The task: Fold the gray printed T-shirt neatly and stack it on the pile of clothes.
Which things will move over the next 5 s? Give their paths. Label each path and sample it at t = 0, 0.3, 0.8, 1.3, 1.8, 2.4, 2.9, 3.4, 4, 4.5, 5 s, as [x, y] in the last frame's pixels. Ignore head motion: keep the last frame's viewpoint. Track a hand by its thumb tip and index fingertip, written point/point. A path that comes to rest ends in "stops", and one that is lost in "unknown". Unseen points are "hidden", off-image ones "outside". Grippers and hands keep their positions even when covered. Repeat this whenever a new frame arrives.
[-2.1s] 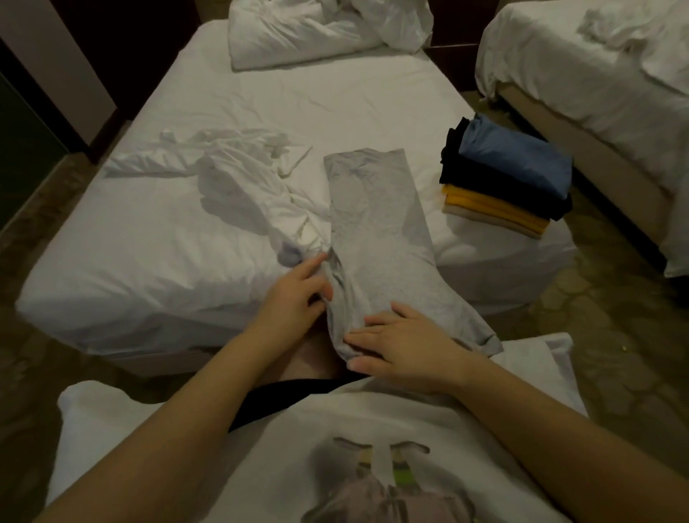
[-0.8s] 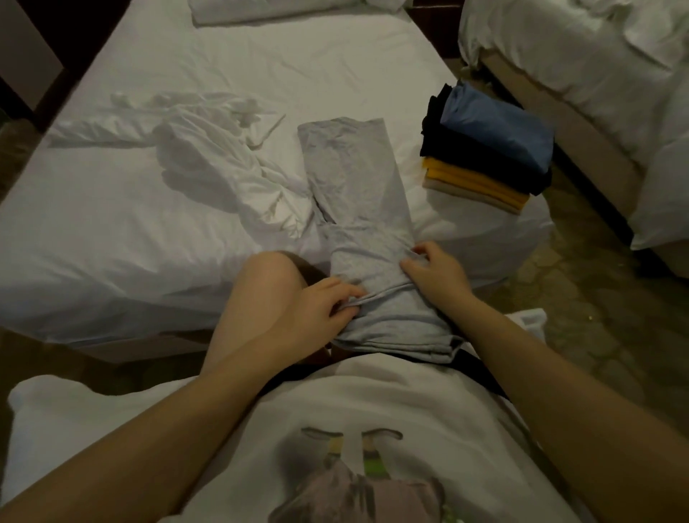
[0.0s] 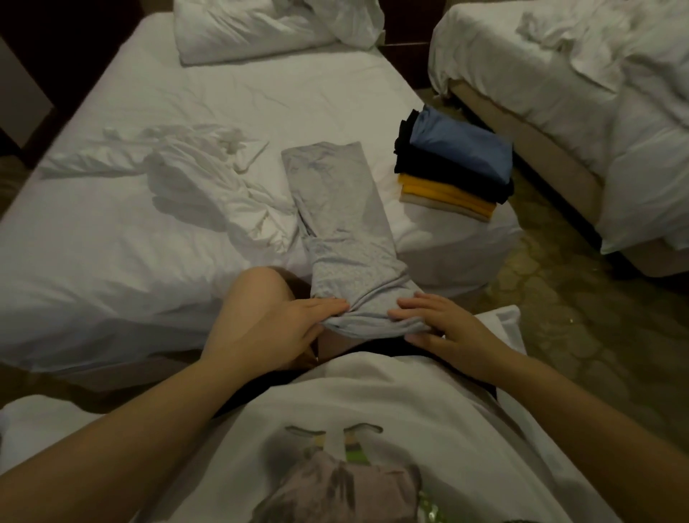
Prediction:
gray T-shirt: [350, 239] [344, 217] [348, 172] [335, 200] [334, 199] [333, 185] [332, 177] [332, 184] [335, 204] [332, 210] [332, 210]
left hand: [333, 321]/[358, 301] [320, 277]/[338, 271] [311, 166]/[318, 163] [300, 163]/[303, 163] [298, 157]/[289, 164] [313, 183]/[318, 161] [325, 205]/[310, 180] [312, 218]/[300, 205] [315, 247]/[312, 216] [294, 258]/[297, 237] [285, 272]/[300, 257]
right hand: [397, 335]/[387, 306] [419, 288]/[394, 283] [378, 150]/[371, 147] [334, 152]/[333, 157] [343, 141]/[352, 147] [358, 182]/[371, 162] [365, 212]/[378, 188] [376, 234]/[372, 220] [387, 258]/[379, 247] [382, 268]/[378, 247] [379, 262]/[376, 244]

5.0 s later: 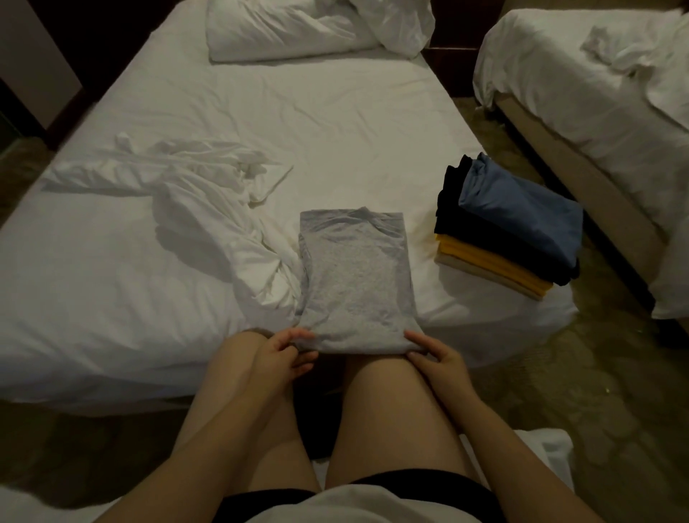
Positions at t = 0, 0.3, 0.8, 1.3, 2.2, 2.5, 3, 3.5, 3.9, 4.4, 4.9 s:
gray T-shirt: [356, 280] [356, 280] [357, 276] [357, 281] [356, 298] [359, 288] [357, 289] [353, 285] [365, 263] [499, 204] [481, 224]
left hand: [293, 352]/[312, 339] [308, 349]/[319, 329] [298, 348]/[317, 325] [305, 352]/[313, 332] [295, 360]/[298, 356] [306, 289]/[309, 289] [315, 224]/[311, 229] [325, 238]/[294, 233] [319, 205]/[310, 211] [495, 105]/[488, 99] [485, 148]/[474, 145]
right hand: [406, 352]/[405, 329] [412, 346]/[411, 329] [418, 342]/[418, 322] [414, 349]/[413, 327] [429, 367]/[422, 363] [425, 295]/[418, 302] [399, 236]/[400, 247] [386, 244]/[410, 253] [402, 217]/[410, 221] [591, 153]/[606, 167] [552, 189]/[566, 200]

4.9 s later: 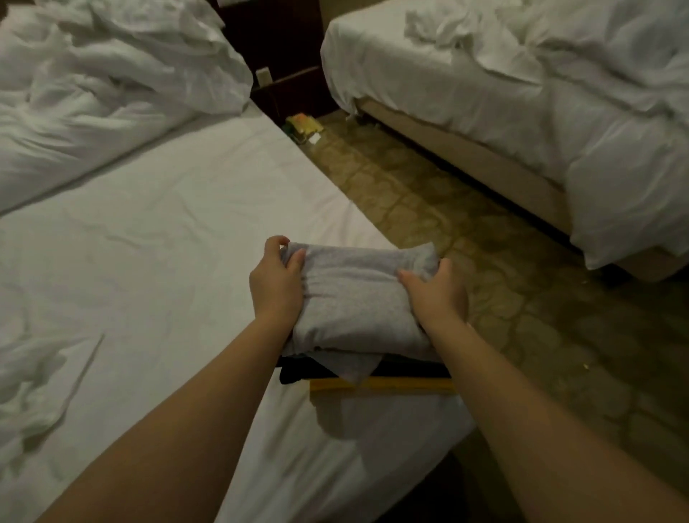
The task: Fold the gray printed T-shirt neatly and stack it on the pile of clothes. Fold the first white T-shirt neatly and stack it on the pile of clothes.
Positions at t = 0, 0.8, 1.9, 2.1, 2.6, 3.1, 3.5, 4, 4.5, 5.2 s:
gray T-shirt: [361, 302] [290, 161] [361, 300] [360, 294] [395, 246] stops
white T-shirt with small logo: [27, 464] [27, 464] [27, 464] [27, 464] [27, 464] [30, 499] [38, 507] outside outside outside
left hand: [298, 246]/[288, 241] [127, 25]/[131, 46] [335, 275]/[330, 255] [317, 259]/[307, 229] outside outside outside unknown
right hand: [400, 262]/[428, 259] [333, 51]/[372, 58] [356, 278]/[359, 256] [340, 258]/[343, 237] [69, 444]/[69, 413] outside/[85, 486] [41, 439]/[61, 443] outside unknown

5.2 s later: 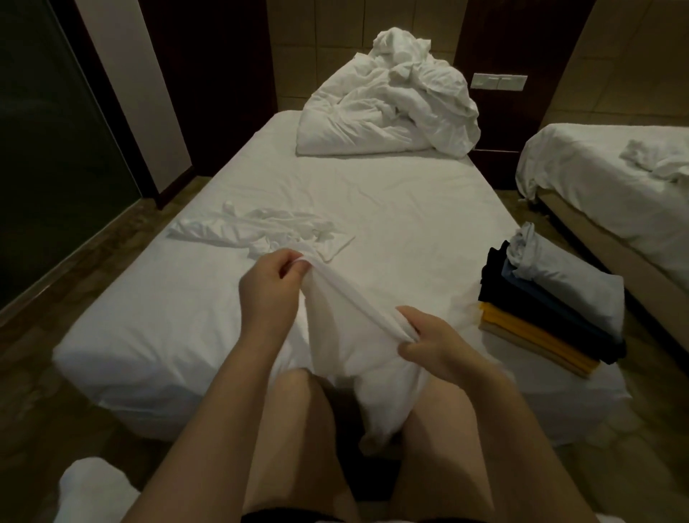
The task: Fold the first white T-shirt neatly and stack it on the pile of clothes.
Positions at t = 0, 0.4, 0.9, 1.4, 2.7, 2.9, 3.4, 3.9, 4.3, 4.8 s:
white T-shirt with small logo: [355, 340] [347, 304] [336, 324] [309, 322] [322, 186] [301, 212] [352, 228] [332, 231] [375, 248] [399, 132]
left hand: [302, 258]/[305, 269] [241, 201]/[245, 208] [289, 278]/[291, 284] [290, 293]/[271, 289] [277, 31]/[282, 21] [308, 2]/[303, 27] [346, 51]/[343, 68] [387, 89]/[380, 96] [383, 70]/[395, 134] outside
right hand: [399, 350]/[381, 325] [451, 302]/[438, 299] [425, 300]/[405, 282] [326, 290]/[320, 290] [343, 54]/[317, 81] [339, 37]/[339, 42] [406, 83]/[387, 102] [368, 98]/[367, 118] [388, 88]/[376, 115] outside

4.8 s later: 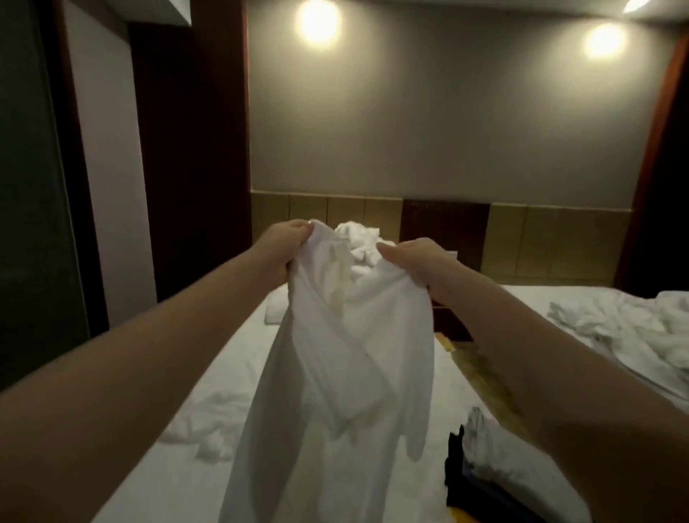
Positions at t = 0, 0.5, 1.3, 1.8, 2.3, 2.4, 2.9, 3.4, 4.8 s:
white T-shirt with small logo: [334, 377] [344, 332] [330, 352] [335, 414] [311, 510] [309, 517] [301, 502] [322, 400] [382, 386]
left hand: [312, 223]/[327, 228] [237, 176]/[244, 188] [248, 205]/[256, 217] [275, 278]/[285, 285] [319, 347]/[330, 353] [322, 348]/[332, 357] [324, 356]/[333, 365] [333, 268]/[336, 255] [292, 301]/[286, 302]
right hand: [374, 244]/[381, 257] [436, 191]/[427, 190] [431, 208]/[422, 212] [394, 279]/[379, 278] [323, 345]/[315, 351] [321, 348]/[312, 351] [324, 349]/[339, 359] [332, 255]/[331, 261] [437, 259]/[433, 254]

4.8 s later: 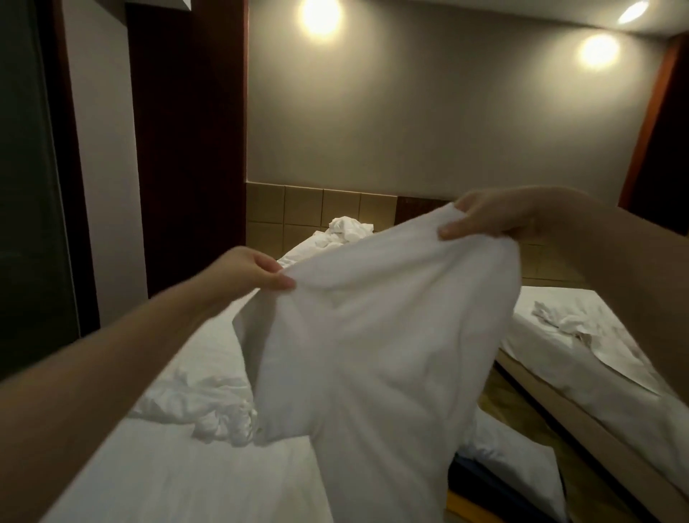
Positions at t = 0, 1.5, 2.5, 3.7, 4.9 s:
white T-shirt with small logo: [382, 361] [311, 383] [349, 359] [344, 483] outside
left hand: [298, 284]/[293, 285] [239, 232]/[239, 242] [295, 265]/[292, 260] outside outside
right hand: [438, 246]/[432, 244] [403, 281]/[390, 277] [386, 248]/[396, 249] outside outside

